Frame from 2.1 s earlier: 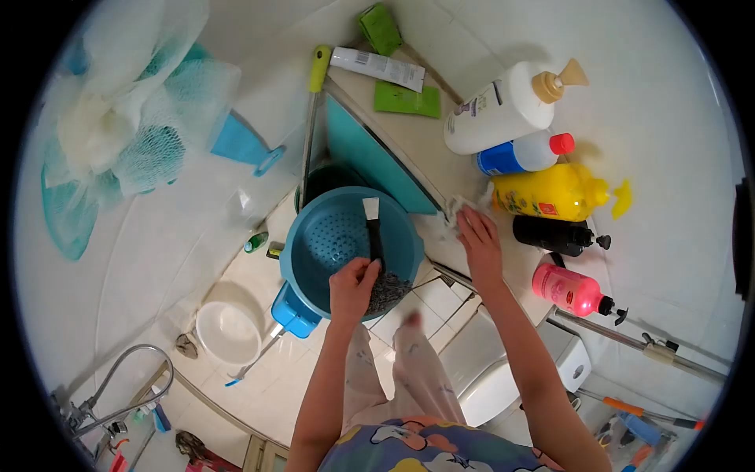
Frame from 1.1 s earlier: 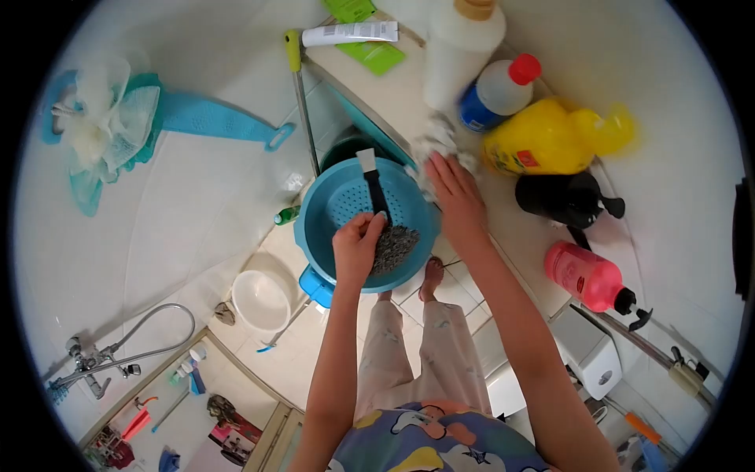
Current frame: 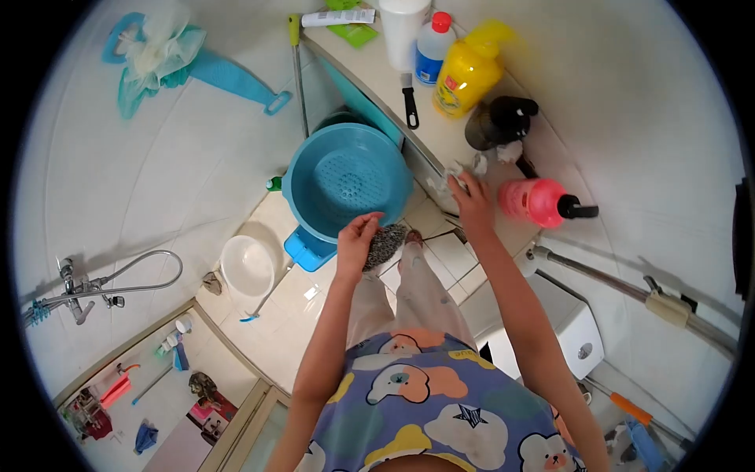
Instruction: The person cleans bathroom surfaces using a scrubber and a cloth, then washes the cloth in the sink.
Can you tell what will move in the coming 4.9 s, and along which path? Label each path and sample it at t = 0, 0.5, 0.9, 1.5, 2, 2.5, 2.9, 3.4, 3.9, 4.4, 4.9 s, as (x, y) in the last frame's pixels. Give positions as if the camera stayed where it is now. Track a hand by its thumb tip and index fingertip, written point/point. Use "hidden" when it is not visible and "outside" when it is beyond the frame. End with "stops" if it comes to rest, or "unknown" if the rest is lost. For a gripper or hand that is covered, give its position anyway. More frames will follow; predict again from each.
white cleaning cloth: (449, 183) (486, 259) (442, 201) (377, 139) (318, 74) (397, 154) (455, 217) (449, 205) (484, 247) (502, 266) (526, 237)
steel wool scrubber: (385, 245) (379, 270) (411, 285) (420, 247) (417, 227) (431, 248) (452, 274) (443, 295) (429, 292) (439, 298) (432, 305)
left hand: (375, 219)/(381, 218) (330, 281)/(343, 278) (352, 288)/(360, 279) (355, 251)/(358, 240) (341, 218)/(344, 208) (361, 237)/(367, 225) (395, 274)/(400, 261) (399, 294)/(405, 280) (399, 291)/(405, 280) (410, 298)/(415, 286) (413, 302)/(418, 289)
right hand: (459, 196)/(451, 179) (496, 266)/(489, 250) (449, 200)/(445, 196) (389, 134)/(383, 132) (320, 63)/(315, 62) (408, 150)/(396, 144) (469, 223)/(456, 213) (467, 208)/(453, 202) (493, 253)/(486, 248) (511, 269)/(513, 267) (533, 246)/(542, 245)

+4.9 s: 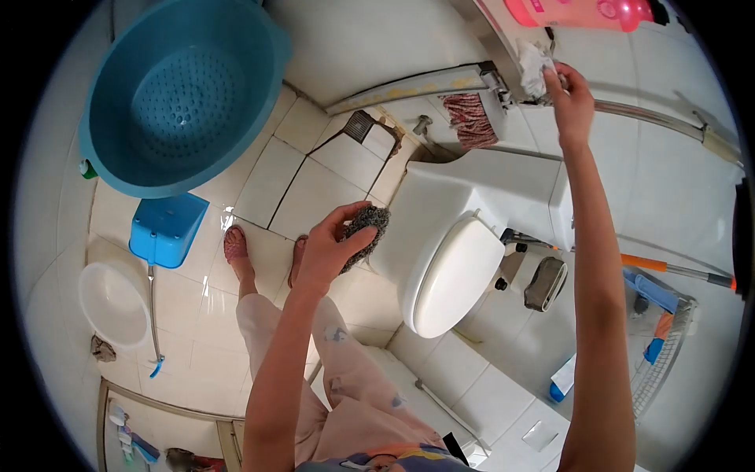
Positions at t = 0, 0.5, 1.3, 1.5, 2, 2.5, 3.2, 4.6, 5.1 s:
white cleaning cloth: (533, 66) (518, 97) (389, 365) (386, 412) (396, 465) outside outside (506, 376) (527, 321)
steel wool scrubber: (366, 231) (348, 236) (259, 397) (204, 450) (257, 405) (296, 109) stops
left hand: (372, 232)/(366, 205) (353, 234)/(347, 212) (249, 392)/(250, 374) (194, 447)/(197, 432) (235, 430)/(217, 396) outside outside unknown
right hand: (553, 76)/(560, 75) (531, 102)/(541, 103) (402, 366)/(404, 363) (398, 414)/(400, 410) (408, 468)/(409, 464) outside outside (524, 381)/(520, 377) (559, 318)/(557, 312)

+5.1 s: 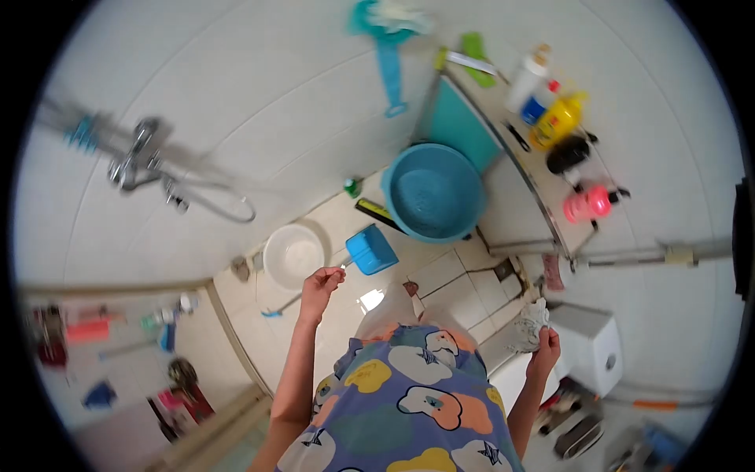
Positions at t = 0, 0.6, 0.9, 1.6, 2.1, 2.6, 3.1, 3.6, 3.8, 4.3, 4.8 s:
white cleaning cloth: (530, 326) (457, 332) (369, 333) (253, 339) (236, 338) (173, 339) (136, 360) (159, 443) (169, 463) outside outside
left hand: (338, 275)/(342, 274) (290, 399)/(294, 396) (262, 431)/(265, 427) (211, 412)/(213, 410) (187, 377)/(190, 375) (163, 393)/(164, 390) (153, 415)/(154, 413) (161, 449)/(162, 444) (173, 469)/(173, 464) outside outside
right hand: (544, 331)/(544, 330) (469, 330)/(472, 327) (371, 329)/(375, 324) (248, 331)/(254, 328) (232, 334)/(240, 333) (167, 333)/(171, 332) (133, 358)/(134, 356) (158, 442)/(158, 441) (168, 462)/(167, 463) outside outside

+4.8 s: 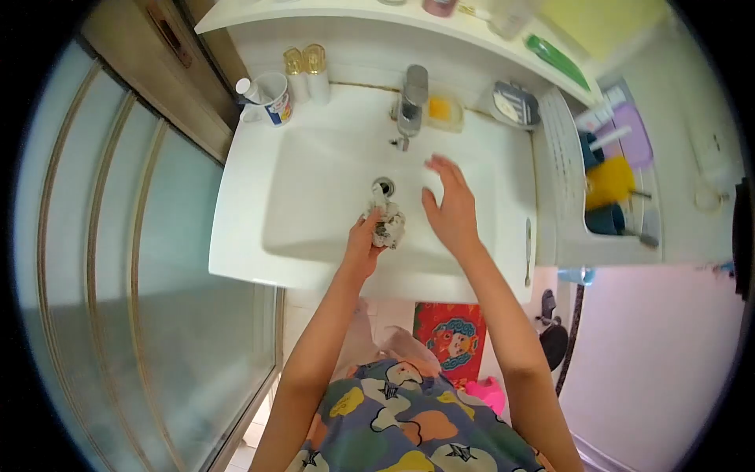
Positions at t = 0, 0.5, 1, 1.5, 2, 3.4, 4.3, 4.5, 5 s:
white cleaning cloth: (387, 221) (403, 176) (400, 188) (390, 176) (381, 182) (395, 170) (383, 187) (387, 184) (376, 177)
left hand: (376, 213)/(384, 210) (384, 165)/(397, 168) (393, 175)/(397, 181) (383, 176)/(392, 175) (382, 177)/(389, 173) (392, 181)/(390, 179) (381, 173)/(380, 180) (382, 181)/(377, 185) (370, 172)/(365, 178)
right hand: (429, 194)/(433, 166) (420, 95)/(418, 65) (408, 165)/(399, 171) (381, 175)/(386, 169) (385, 180)/(383, 167) (379, 162)/(387, 166) (400, 169)/(402, 175) (407, 169)/(406, 173) (402, 167)/(403, 167)

